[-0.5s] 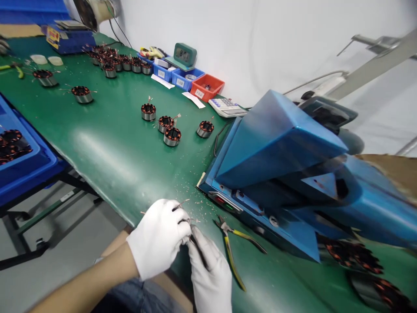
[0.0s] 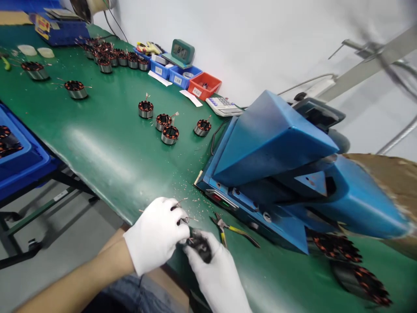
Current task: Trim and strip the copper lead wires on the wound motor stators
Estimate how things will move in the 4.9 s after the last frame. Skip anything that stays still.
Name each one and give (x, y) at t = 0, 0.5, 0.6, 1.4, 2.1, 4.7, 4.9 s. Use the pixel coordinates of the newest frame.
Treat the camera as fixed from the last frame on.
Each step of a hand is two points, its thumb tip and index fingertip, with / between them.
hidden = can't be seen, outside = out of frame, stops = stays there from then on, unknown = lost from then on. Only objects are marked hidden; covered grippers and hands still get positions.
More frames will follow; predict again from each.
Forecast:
copper-wound motor stator: (171, 226) (170, 225) (169, 226) (169, 226) (171, 228) (172, 235) (174, 232)
yellow-handled cutting pliers: (224, 228) (224, 228) (224, 228) (224, 228) (224, 228) (227, 256) (234, 265)
left hand: (180, 234)/(180, 238) (175, 230)/(177, 234) (176, 230)/(178, 234) (174, 230)/(178, 232) (180, 236)/(182, 239) (183, 240)/(185, 249) (191, 231)/(194, 219)

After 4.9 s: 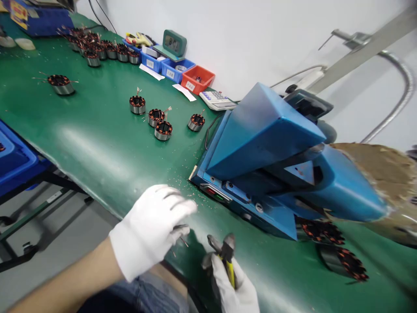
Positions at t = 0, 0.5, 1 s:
yellow-handled cutting pliers: (227, 256) (210, 246) (208, 243)
left hand: (185, 225)/(188, 213) (178, 231)/(182, 236) (178, 230)/(182, 237)
right hand: (212, 252)/(205, 259) (202, 252)/(197, 245) (207, 241)/(201, 243)

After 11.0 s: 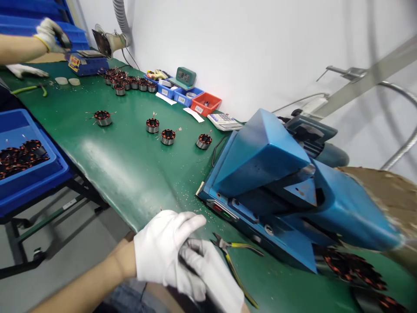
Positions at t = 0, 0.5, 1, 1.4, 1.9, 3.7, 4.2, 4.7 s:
left hand: (203, 294)/(202, 219) (186, 255)/(194, 241) (183, 237)/(184, 244) (183, 243)/(182, 248) (182, 243)/(182, 247) (181, 248)/(181, 253) (182, 246)/(181, 252) (180, 245)/(182, 251)
right hand: (179, 242)/(181, 257) (193, 254)/(190, 249) (178, 262)/(178, 285) (197, 256)/(196, 244) (189, 240)/(187, 251) (190, 249)/(187, 267) (192, 249)/(188, 253) (190, 251)/(190, 248)

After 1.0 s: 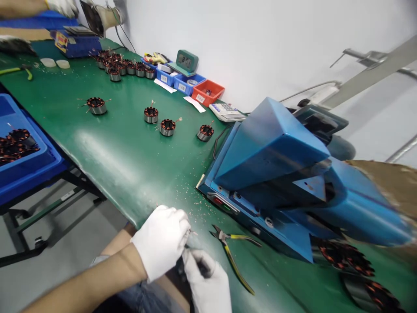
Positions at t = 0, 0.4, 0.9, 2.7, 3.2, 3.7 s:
left hand: (184, 230)/(184, 236) (183, 236)/(182, 241) (182, 236)/(182, 240) (182, 240)/(182, 245) (182, 238)/(181, 244) (180, 237)/(182, 243)
right hand: (179, 254)/(179, 276) (198, 247)/(196, 236) (190, 233)/(187, 242) (190, 242)/(187, 258) (193, 241)/(189, 246) (191, 243)/(190, 240)

